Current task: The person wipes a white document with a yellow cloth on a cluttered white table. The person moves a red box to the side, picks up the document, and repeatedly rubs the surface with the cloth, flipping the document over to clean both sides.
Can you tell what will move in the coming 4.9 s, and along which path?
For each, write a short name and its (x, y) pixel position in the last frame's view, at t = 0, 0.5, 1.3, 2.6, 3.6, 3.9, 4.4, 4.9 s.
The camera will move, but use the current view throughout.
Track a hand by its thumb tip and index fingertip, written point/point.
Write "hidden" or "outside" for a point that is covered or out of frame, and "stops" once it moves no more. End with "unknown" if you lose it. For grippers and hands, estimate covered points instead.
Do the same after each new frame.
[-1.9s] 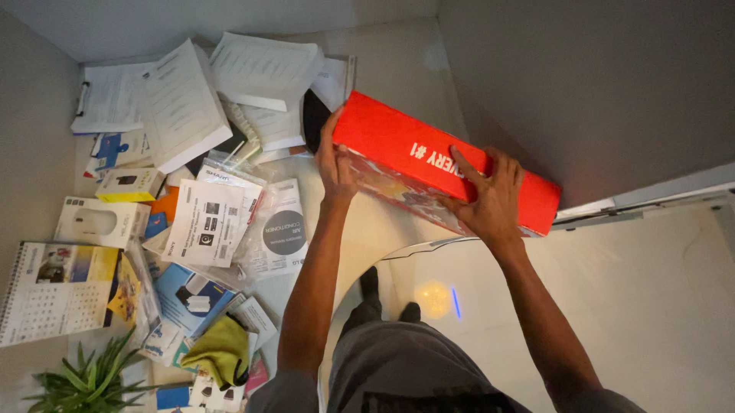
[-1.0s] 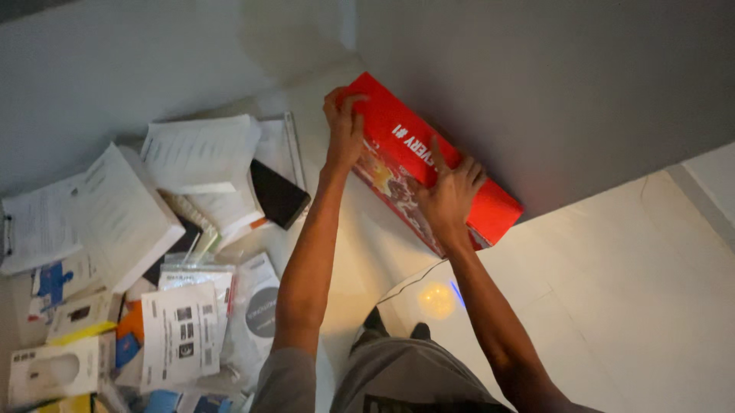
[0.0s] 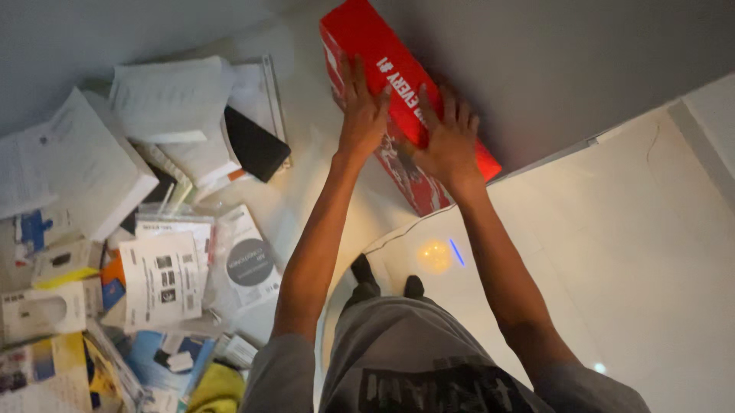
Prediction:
red printed box: (402, 106) (419, 131) (408, 108) (389, 30) (385, 97) stops
left hand: (388, 89)/(356, 57) (410, 148)/(391, 114) (432, 193)/(405, 147) (394, 107)/(382, 70) (354, 224)/(351, 201) (317, 286)/(308, 270) (269, 382)/(251, 376) outside
right hand: (396, 139)/(423, 88) (424, 197)/(433, 145) (420, 178)/(418, 120) (399, 88)/(395, 22) (371, 175)/(358, 153) (323, 251)/(302, 243) (277, 362)/(250, 367) outside

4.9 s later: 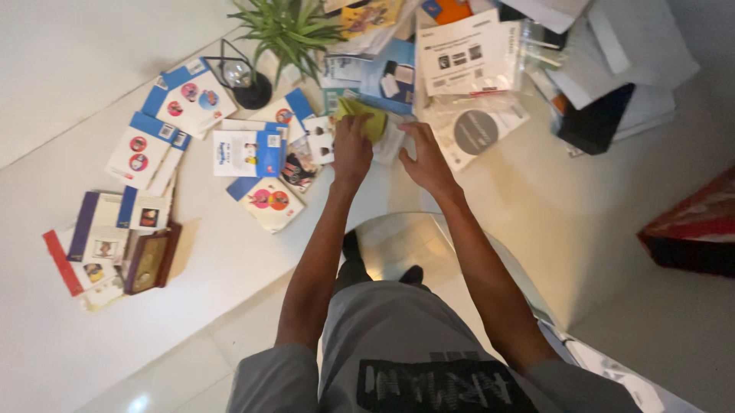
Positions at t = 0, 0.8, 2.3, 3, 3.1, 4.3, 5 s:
yellow cloth: (362, 117) (402, 118) (543, 146) (516, 147) (505, 147) (333, 97) (407, 81)
black pouch: (596, 119) (596, 119) (582, 131) (556, 144) (545, 140) (362, 60) (319, 102)
left hand: (364, 141)/(369, 115) (374, 98)/(373, 88) (580, 123)/(578, 109) (548, 124)/(545, 109) (532, 125)/(527, 111) (316, 81)/(301, 71) (400, 49)/(393, 38)
right hand: (402, 152)/(401, 128) (396, 108)/(405, 98) (588, 146)/(604, 141) (566, 144)/(561, 146) (555, 142)/(547, 143) (355, 84)/(374, 66) (436, 72)/(442, 60)

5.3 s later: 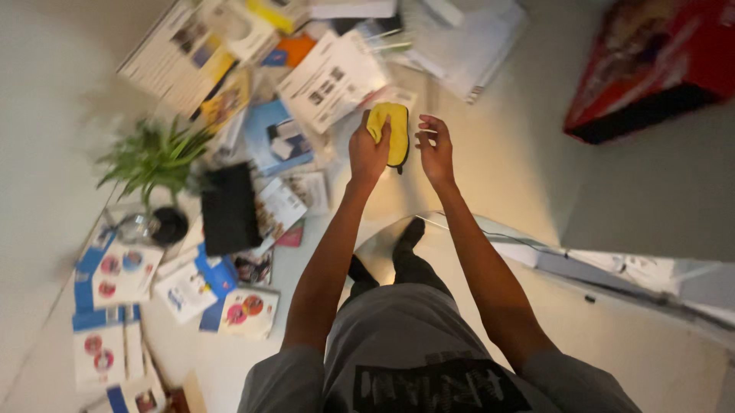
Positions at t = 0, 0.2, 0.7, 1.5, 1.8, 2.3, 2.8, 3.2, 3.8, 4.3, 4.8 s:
yellow cloth: (389, 132) (447, 139) (505, 129) (506, 119) (482, 119) (482, 106) (480, 89) (425, 7) outside outside outside
thick white document: (354, 8) (354, 8) (354, 8) (354, 8) (354, 8) (354, 8) (354, 8) (354, 8) outside outside outside
stack of papers with clear folder: (465, 44) (465, 44) (465, 44) (465, 44) (495, 48) (494, 42) (494, 30) stops
left hand: (388, 119)/(381, 118) (449, 125)/(444, 119) (512, 115)/(505, 111) (505, 115)/(499, 101) (478, 118)/(473, 98) (473, 105)/(483, 87) (476, 84)/(486, 71) outside outside outside outside
right hand: (420, 135)/(423, 119) (470, 147)/(474, 132) (512, 143)/(515, 131) (519, 134)/(528, 118) (500, 125)/(510, 100) (493, 110)/(498, 87) (504, 83)/(509, 65) (459, 12)/outside outside outside outside

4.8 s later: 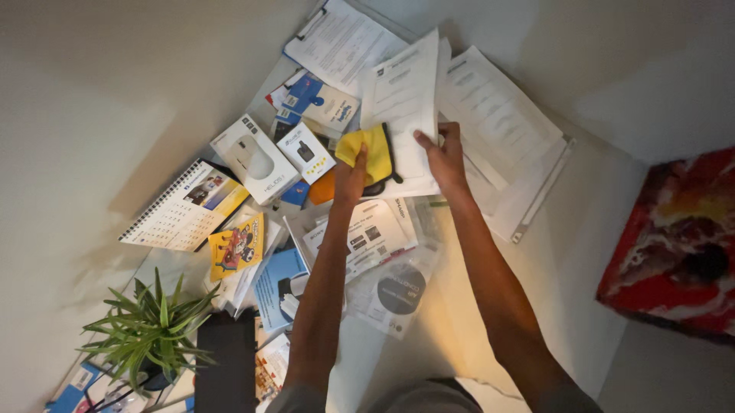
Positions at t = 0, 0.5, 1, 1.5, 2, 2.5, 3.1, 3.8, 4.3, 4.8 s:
yellow cloth: (366, 154) (413, 178) (489, 222) (563, 314) (588, 377) outside outside outside outside outside
thick white document: (402, 117) (463, 170) (549, 254) (609, 352) (651, 397) outside outside outside outside outside
left hand: (364, 147)/(361, 138) (418, 171)/(411, 149) (493, 216)/(491, 200) (568, 307)/(565, 296) (587, 368)/(582, 342) outside/(611, 404) outside outside outside outside/(623, 399)
right hand: (417, 133)/(433, 129) (485, 222)/(505, 213) (572, 318)/(594, 312) (632, 371)/(633, 354) outside/(669, 404) outside outside outside outside outside

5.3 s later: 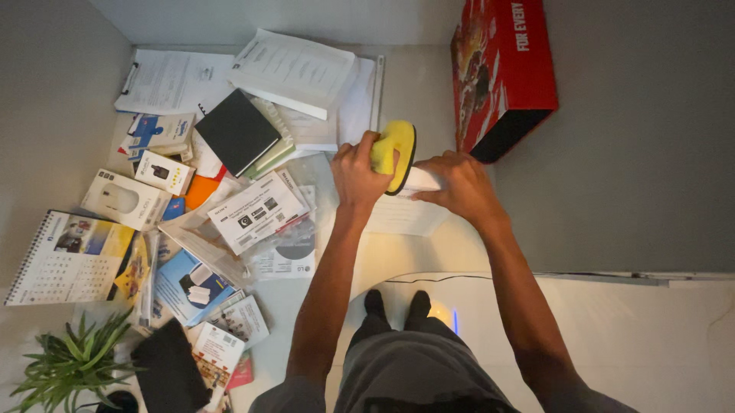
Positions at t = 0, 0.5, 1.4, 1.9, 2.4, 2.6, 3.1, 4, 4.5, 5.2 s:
yellow cloth: (394, 155) (421, 158) (439, 195) (410, 179) (469, 182) (452, 177) (460, 180) (457, 181) (435, 182) (480, 188)
thick white document: (404, 195) (438, 194) (463, 210) (450, 205) (455, 202) (463, 197) (450, 197) (459, 194) (457, 195) (444, 195)
left hand: (394, 149)/(379, 139) (421, 153)/(406, 145) (457, 206)/(451, 175) (409, 190)/(400, 170) (460, 204)/(477, 174) (444, 188)/(441, 164) (455, 193)/(474, 173) (462, 194)/(465, 172) (447, 192)/(447, 169) (476, 205)/(492, 180)
right hand: (413, 199)/(418, 167) (446, 199)/(447, 169) (466, 203)/(473, 179) (463, 201)/(469, 177) (486, 186)/(487, 163) (474, 191)/(479, 168) (478, 188)/(483, 165) (474, 191)/(477, 162) (476, 198)/(477, 170) (494, 194)/(499, 147)

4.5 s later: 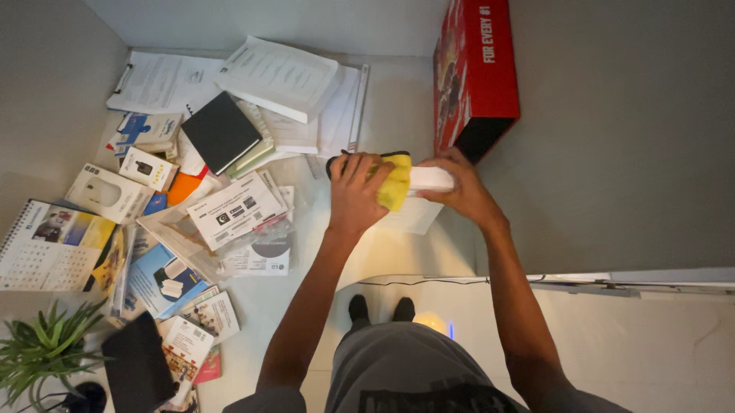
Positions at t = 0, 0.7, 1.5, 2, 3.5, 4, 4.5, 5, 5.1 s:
yellow cloth: (379, 178) (423, 186) (415, 181) (401, 185) (341, 181) (357, 180) (356, 178) (357, 180) (369, 183)
thick white document: (404, 193) (394, 193) (375, 188) (360, 192) (387, 195) stops
left hand: (392, 188)/(390, 165) (420, 202)/(432, 178) (417, 203)/(429, 175) (417, 202)/(419, 175) (341, 199)/(349, 173) (381, 205)/(377, 159) (371, 205)/(377, 163) (379, 205)/(376, 161) (397, 209)/(395, 165)
right hand: (421, 197)/(423, 170) (440, 194)/(446, 148) (424, 191)/(433, 143) (409, 188)/(419, 144) (428, 199)/(420, 171) (426, 198)/(421, 169) (425, 197)/(420, 168) (418, 194)/(413, 165) (417, 193)/(411, 165)

